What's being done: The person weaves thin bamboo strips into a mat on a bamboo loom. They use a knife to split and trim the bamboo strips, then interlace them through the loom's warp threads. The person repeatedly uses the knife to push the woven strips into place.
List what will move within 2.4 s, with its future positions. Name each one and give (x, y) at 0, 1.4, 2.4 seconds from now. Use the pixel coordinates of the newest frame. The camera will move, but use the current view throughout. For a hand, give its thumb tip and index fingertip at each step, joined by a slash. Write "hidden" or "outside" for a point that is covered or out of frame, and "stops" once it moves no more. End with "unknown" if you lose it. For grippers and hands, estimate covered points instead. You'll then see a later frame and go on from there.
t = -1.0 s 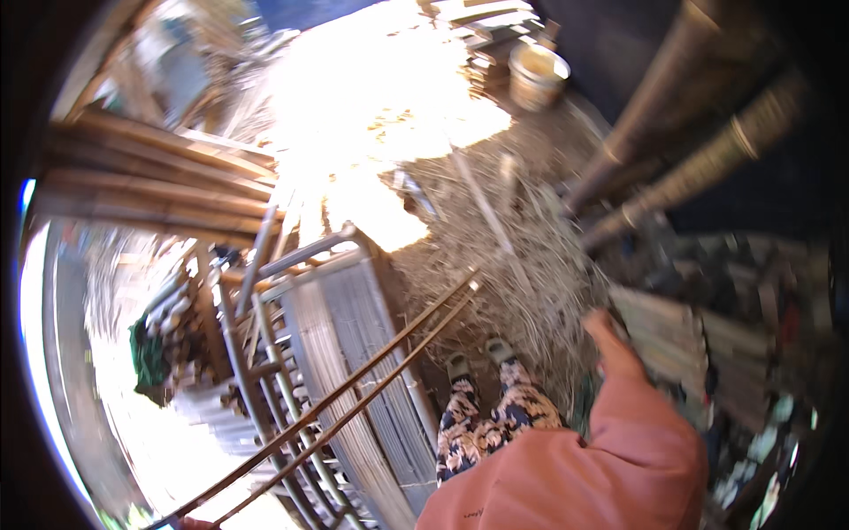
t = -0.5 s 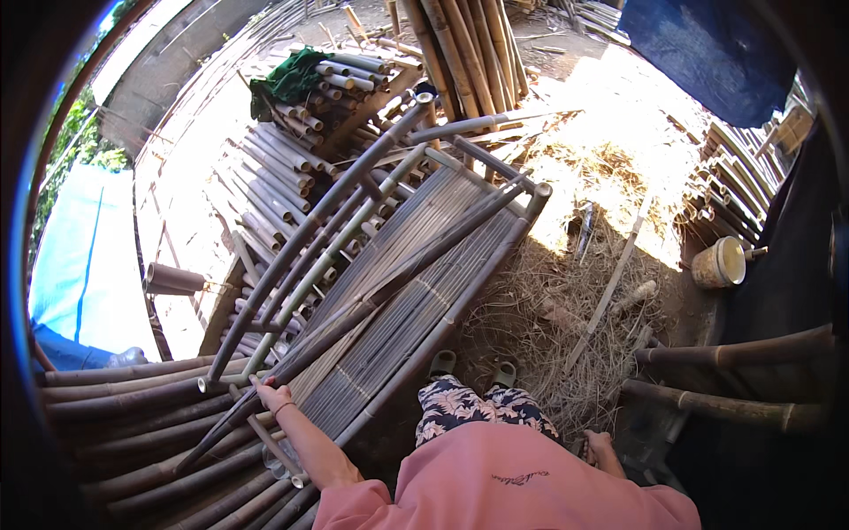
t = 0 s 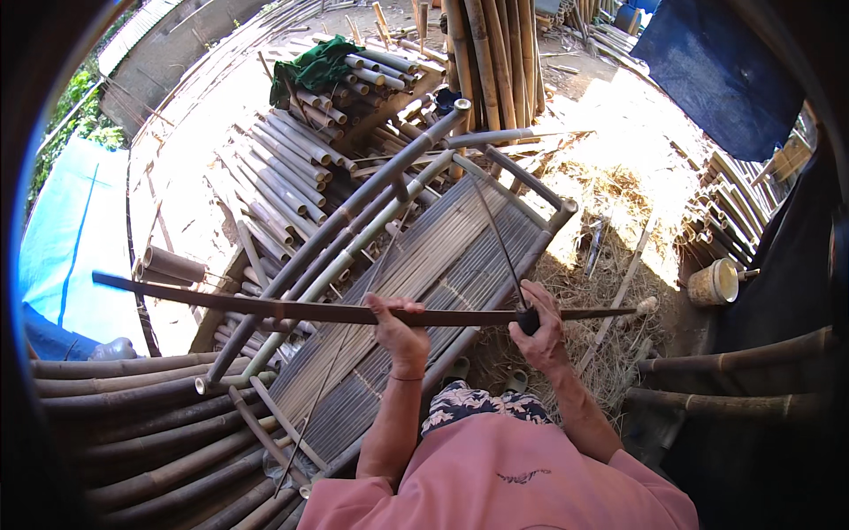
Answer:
wide dark bamboo slat: (385, 315) (798, 336) (764, 328)
long knife with black handle: (507, 260) (654, 425) (745, 386)
right hand: (519, 326)/(525, 295) (615, 453)/(622, 449) (717, 426)/(726, 416)

